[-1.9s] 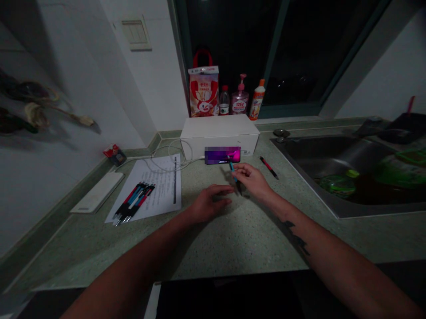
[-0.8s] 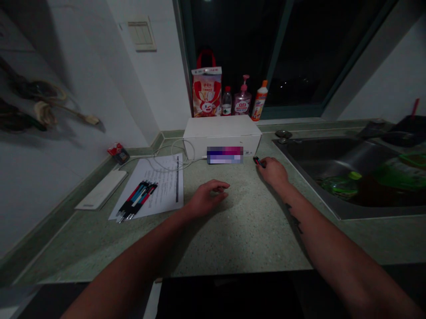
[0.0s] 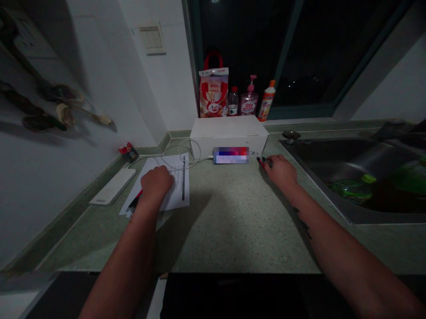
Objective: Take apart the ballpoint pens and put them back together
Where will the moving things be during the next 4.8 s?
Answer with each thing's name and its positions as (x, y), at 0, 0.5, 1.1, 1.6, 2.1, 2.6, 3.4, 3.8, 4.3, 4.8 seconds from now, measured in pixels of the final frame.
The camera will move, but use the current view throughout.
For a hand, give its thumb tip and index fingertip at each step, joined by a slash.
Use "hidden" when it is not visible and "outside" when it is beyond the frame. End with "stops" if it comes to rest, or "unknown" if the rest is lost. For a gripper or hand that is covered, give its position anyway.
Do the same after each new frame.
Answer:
red ballpoint pen barrel: hidden hidden (233, 185) (232, 179) (233, 181) (235, 183) (235, 184) (234, 186) (237, 184) (246, 177)
left hand: (171, 176)/(165, 175) (174, 182)/(174, 183) (219, 187)/(220, 181) (224, 187)/(225, 182) (221, 184)/(224, 185) (223, 187)/(225, 185) (224, 188)/(225, 186) (224, 188)/(226, 187) (226, 188)/(227, 187) (218, 182)/(221, 179)
right hand: (265, 163)/(267, 161) (259, 166)/(258, 164) (228, 191)/(224, 181) (237, 179)/(237, 179) (238, 182)/(236, 182) (236, 185)/(234, 183) (234, 186)/(232, 187) (234, 184)/(232, 190) (233, 186)/(231, 188) (244, 178)/(240, 178)

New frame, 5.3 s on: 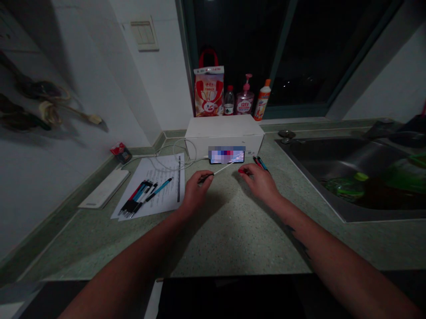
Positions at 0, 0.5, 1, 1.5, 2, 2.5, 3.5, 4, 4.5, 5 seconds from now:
red ballpoint pen barrel: (246, 171) (245, 167) (240, 174) (231, 179) (229, 180) (240, 162) (242, 166) (230, 180) stops
black pen grip section: (206, 176) (220, 192) (221, 201) stops
thin white ink refill: (222, 168) (232, 193) (232, 203) stops
left hand: (212, 178)/(212, 175) (223, 195)/(228, 194) (226, 199)/(227, 194) (222, 183)/(220, 183) (220, 181)/(219, 179) (217, 180)/(216, 177) (220, 183)/(218, 181) (221, 190)/(224, 189) (221, 186)/(222, 186) (220, 186)/(222, 186)
right hand: (242, 174)/(239, 172) (244, 167)/(244, 162) (236, 177)/(232, 173) (229, 183)/(227, 176) (234, 182)/(232, 180) (241, 168)/(240, 169) (239, 175)/(239, 177) (237, 182)/(234, 181) stops

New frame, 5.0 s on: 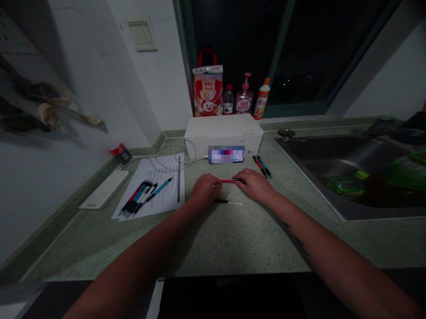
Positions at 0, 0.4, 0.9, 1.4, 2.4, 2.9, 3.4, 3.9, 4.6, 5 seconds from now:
black pen grip section: (222, 201) (222, 201) (221, 201) (217, 191) (212, 185) (222, 184) (226, 182) stops
thin white ink refill: (232, 203) (232, 203) (232, 203) (226, 190) stops
left hand: (220, 186)/(222, 185) (219, 187)/(221, 184) (225, 202)/(225, 198) (218, 193)/(222, 193) (213, 186)/(215, 187) (222, 188)/(217, 183) (220, 186)/(222, 186) stops
right hand: (238, 183)/(233, 180) (238, 182)/(234, 179) (236, 182)/(233, 180) (231, 191)/(230, 192) (239, 191)/(237, 192) (229, 190)/(223, 183) (232, 181)/(231, 185) (230, 185)/(229, 186) stops

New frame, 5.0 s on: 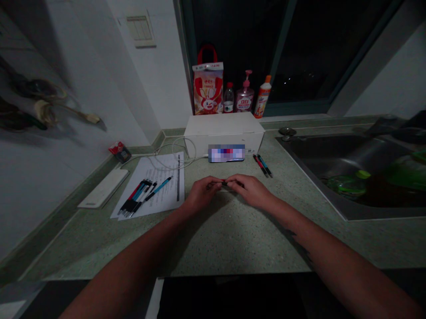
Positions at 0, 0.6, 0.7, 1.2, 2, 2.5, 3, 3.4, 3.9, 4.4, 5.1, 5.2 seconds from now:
black pen grip section: (226, 183) (227, 184) (227, 184) (230, 197) (231, 200) (229, 188) (230, 186) (230, 185) stops
left hand: (222, 185)/(223, 185) (221, 186)/(222, 186) (221, 186)/(223, 186) (212, 190)/(215, 190) (214, 193)/(217, 193) (223, 187)/(220, 187) stops
right hand: (229, 185)/(226, 185) (229, 188)/(227, 185) (228, 187)/(225, 187) (230, 201)/(230, 199) (232, 193)/(232, 193) (229, 191)/(230, 190) (228, 190)/(231, 187) (227, 191)/(225, 183) (228, 188)/(228, 185) (228, 185)/(227, 188) (228, 189)/(226, 183) (229, 186)/(228, 188)

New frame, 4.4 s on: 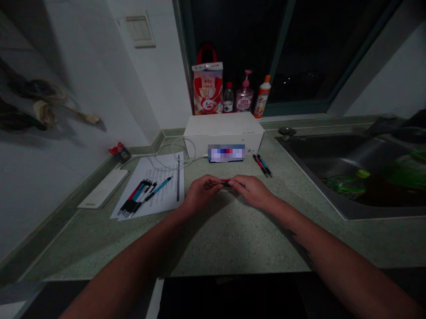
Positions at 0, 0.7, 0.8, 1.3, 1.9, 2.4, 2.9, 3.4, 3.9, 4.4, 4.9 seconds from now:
red ballpoint pen barrel: (226, 180) (226, 180) (226, 180) (226, 180) (226, 180) (226, 180) (226, 180) (226, 180) (229, 180) (229, 182) (236, 177)
black pen grip section: (228, 184) (229, 184) (227, 184) (229, 188) (232, 202) stops
left hand: (224, 187)/(220, 185) (223, 186)/(221, 185) (224, 187)/(221, 185) (223, 190)/(222, 190) (216, 189)/(218, 186) (217, 187)/(219, 190) (217, 187)/(219, 190) (221, 189)/(224, 188) (216, 184)/(218, 184) (215, 182)/(217, 182) (220, 184)/(220, 179)
right hand: (228, 185)/(227, 188) (228, 189)/(226, 183) (229, 186)/(228, 188) (229, 185)/(230, 191) (237, 191)/(237, 193) (237, 187)/(237, 189) (237, 188)/(236, 190) (236, 189)/(236, 192) (237, 182)/(235, 181) (236, 182)/(235, 181) (237, 181)/(233, 178)

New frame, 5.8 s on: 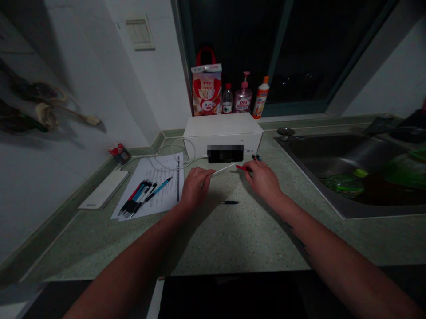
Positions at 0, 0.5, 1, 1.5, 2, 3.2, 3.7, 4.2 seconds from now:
red ballpoint pen barrel: (245, 168) (236, 176) (241, 170) (241, 172) (239, 177) (233, 185) stops
black pen grip section: (231, 202) (231, 202) (231, 201) (216, 183) (217, 185) (217, 186) (219, 182) (220, 182)
thin white ink refill: (223, 168) (224, 179) (243, 159) (231, 176) (228, 180) hidden hidden hidden
left hand: (209, 176)/(215, 173) (214, 181)/(221, 179) (230, 206)/(232, 201) (218, 185)/(224, 180) (218, 187)/(225, 183) (220, 187)/(225, 185) (218, 183)/(218, 180) (216, 181)/(216, 178)
right hand: (247, 172)/(243, 169) (238, 177)/(234, 177) (239, 170)/(239, 170) (241, 175)/(234, 174) (237, 179)/(230, 178) (227, 188)/(226, 182) (228, 184)/(228, 185) (229, 183)/(229, 185)

